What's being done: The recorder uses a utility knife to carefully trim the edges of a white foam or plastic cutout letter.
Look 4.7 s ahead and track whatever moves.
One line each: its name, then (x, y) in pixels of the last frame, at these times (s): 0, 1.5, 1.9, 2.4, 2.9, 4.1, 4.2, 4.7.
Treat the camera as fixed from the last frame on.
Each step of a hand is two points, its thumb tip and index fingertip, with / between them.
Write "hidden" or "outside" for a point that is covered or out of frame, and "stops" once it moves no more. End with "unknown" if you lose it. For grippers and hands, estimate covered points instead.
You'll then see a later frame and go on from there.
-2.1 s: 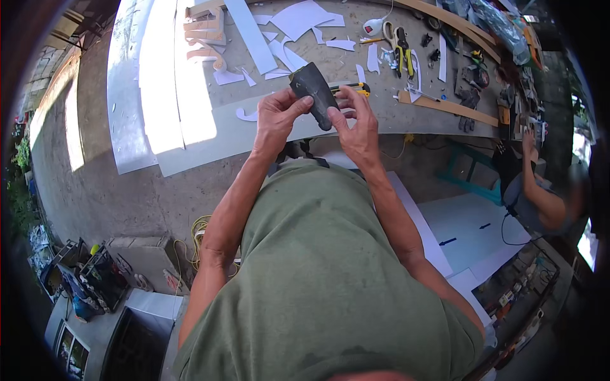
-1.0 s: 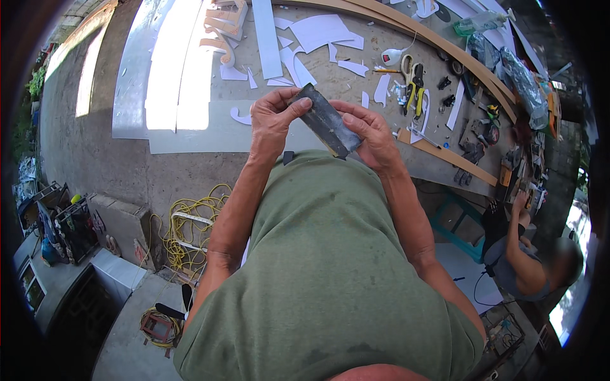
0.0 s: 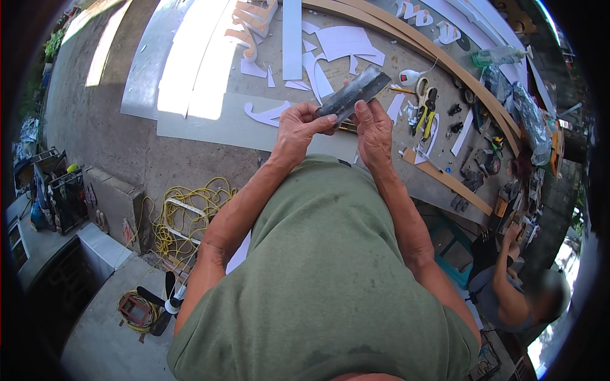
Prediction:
dark folded sandpaper: (353, 95) (349, 119) (347, 117) (329, 96) (325, 108) (343, 101) (343, 101) (336, 112)
white foam cutout letter: (267, 114) (274, 123) (274, 135) (299, 121) (312, 137) (346, 141) (345, 138) (331, 141)
left hand: (333, 118)/(328, 117) (267, 115)/(255, 107) (272, 115)/(265, 113) (292, 93)/(298, 86) (317, 107)/(326, 103) (331, 110)/(341, 99) (331, 111)/(341, 100) (327, 108)/(337, 95)
right hand: (356, 104)/(353, 86) (349, 117)/(345, 114) (347, 115)/(341, 118) (335, 110)/(333, 108) (337, 119)/(339, 113) (344, 115)/(352, 118) (344, 115)/(352, 121) (344, 125)/(348, 126)

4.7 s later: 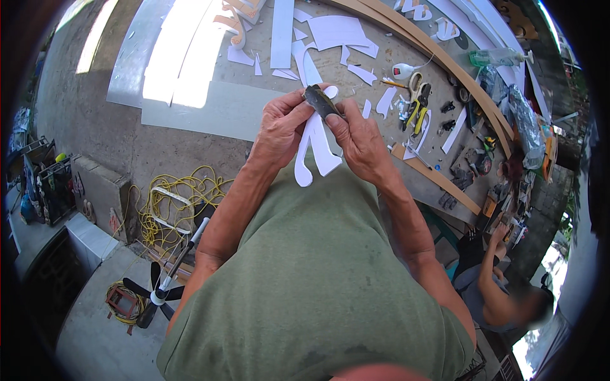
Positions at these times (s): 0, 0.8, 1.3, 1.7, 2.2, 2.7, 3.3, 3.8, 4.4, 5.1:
dark folded sandpaper: (323, 104) (323, 93) (320, 96) (319, 93) (316, 93) (316, 96) (316, 98) (331, 82) (312, 91) (325, 108)
white foam cutout letter: (315, 135) (314, 126) (314, 132) (304, 126) (305, 129) (308, 128) (315, 129) (332, 119) (309, 131) (310, 137)
right hand: (331, 118)/(336, 119) (333, 116)/(337, 107) (332, 117)/(339, 117) (332, 117)/(339, 113) (331, 120)/(337, 116) (332, 118)/(335, 111) (326, 115)/(333, 109) (341, 95)/(345, 95) (327, 110)/(330, 105) (335, 123)/(341, 114)

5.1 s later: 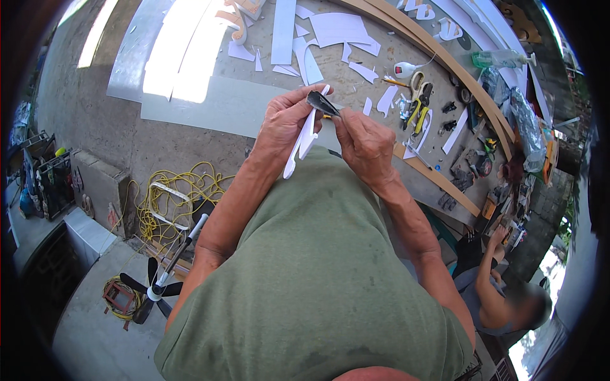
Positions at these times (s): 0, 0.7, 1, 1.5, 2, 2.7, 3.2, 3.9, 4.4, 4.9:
dark folded sandpaper: (323, 104) (314, 97) (312, 98) (354, 104) (319, 105) (320, 96) (318, 100) (321, 97) (329, 80) (334, 76)
white foam cutout letter: (307, 133) (310, 137) (314, 138) (314, 130) (318, 132) (321, 135) (304, 137) (312, 130) (330, 119) (332, 102)
right hand: (332, 120)/(339, 110) (333, 121)/(339, 117) (332, 121)/(337, 114) (353, 119)/(355, 106) (332, 121)/(336, 113) (329, 116)/(332, 108) (322, 126)/(325, 117) (328, 113)/(332, 106) (331, 95)/(336, 93) (337, 91)/(338, 90)

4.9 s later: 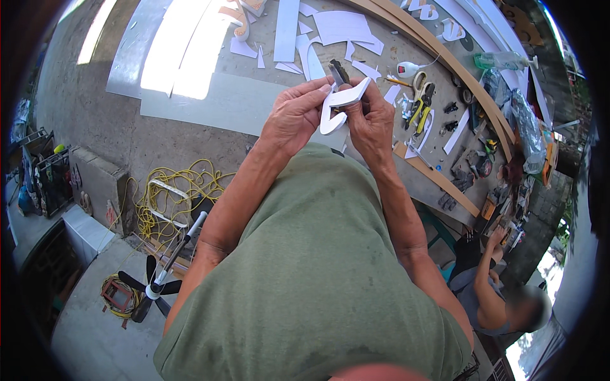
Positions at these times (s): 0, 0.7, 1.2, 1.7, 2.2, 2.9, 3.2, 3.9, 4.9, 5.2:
dark folded sandpaper: (340, 75) (323, 91) (326, 81) (325, 85) (335, 84) (327, 84) (340, 85) (327, 88) (352, 81) (345, 84)
white foam cutout letter: (336, 102) (317, 115) (320, 106) (312, 110) (306, 110) (338, 122) (341, 127) (343, 125) (337, 125) (341, 120)
left hand: (322, 86)/(333, 79) (314, 91)/(326, 85) (314, 93)/(326, 82) (314, 88)/(326, 83) (313, 93)/(324, 88) (319, 89)/(324, 83) (318, 89)/(322, 82) (318, 86)/(323, 80) (315, 82)/(322, 75) (315, 84)/(324, 81)
right hand: (343, 91)/(343, 89) (331, 103)/(333, 99) (332, 94)/(334, 95) (333, 94)/(337, 95) (340, 95)/(345, 95) (332, 96)/(339, 97) (339, 96)/(343, 99) (334, 99)/(338, 100) (358, 91)/(353, 85) (348, 103)/(348, 86)

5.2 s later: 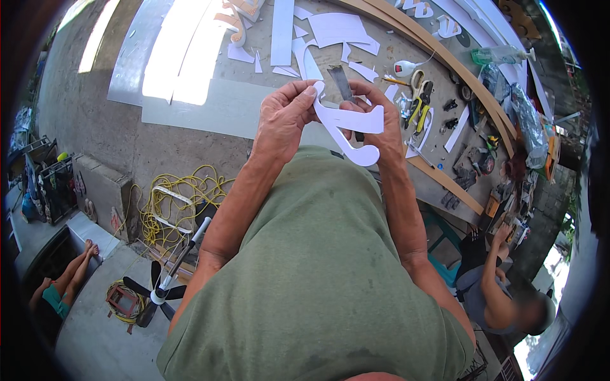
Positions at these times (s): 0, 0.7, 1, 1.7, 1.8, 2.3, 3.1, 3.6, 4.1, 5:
dark folded sandpaper: (341, 84) (327, 85) (329, 89) (329, 82) (320, 87) (328, 79) (329, 94) (330, 81) (332, 92) (322, 95)
white foam cutout letter: (338, 120) (342, 107) (347, 110) (351, 109) (342, 107) (352, 122) (344, 122) (349, 123) (344, 123) (337, 114)
left hand: (311, 85)/(320, 82) (316, 91)/(325, 92) (315, 91)/(324, 92) (318, 89)/(326, 90) (316, 89)/(323, 90) (325, 91)/(329, 91) (320, 91)/(324, 91) (322, 92)/(326, 92) (316, 90)/(321, 88) (312, 85)/(315, 84)
right hand: (344, 102)/(344, 86) (334, 116)/(332, 88) (332, 121)/(330, 95) (335, 113)/(330, 82) (334, 114)/(329, 84) (338, 104)/(333, 75) (338, 112)/(332, 86) (335, 109)/(330, 82) (340, 109)/(338, 80) (333, 114)/(328, 89)

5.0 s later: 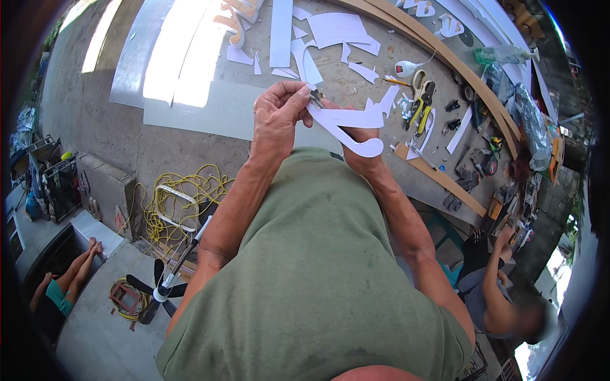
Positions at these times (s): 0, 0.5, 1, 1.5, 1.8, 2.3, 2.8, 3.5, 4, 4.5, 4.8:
dark folded sandpaper: (317, 99) (321, 100) (322, 85) (310, 87) (309, 90) (328, 92) (311, 98) (313, 116) (364, 99) (332, 90) (335, 83)
white foam cutout letter: (333, 119) (334, 125) (341, 123) (329, 108) (327, 111) (338, 121) (320, 123) (308, 140) (319, 147) (339, 142) (348, 133)
left hand: (307, 90)/(310, 88) (309, 95)/(313, 94) (313, 93)/(316, 94) (303, 91)/(308, 93) (304, 93)/(310, 95) (306, 92)/(312, 92) (311, 101)/(317, 98) (308, 107)/(313, 103) (300, 97)/(307, 98) (320, 98)/(320, 102) (322, 96)/(323, 94)
right hand: (329, 118)/(323, 94) (329, 113)/(324, 86) (329, 111)/(322, 83) (326, 114)/(314, 93) (326, 116)/(314, 95) (336, 117)/(332, 90) (327, 123)/(315, 103) (337, 132)/(311, 117) (368, 122)/(365, 99) (334, 114)/(331, 88) (332, 108)/(335, 79)

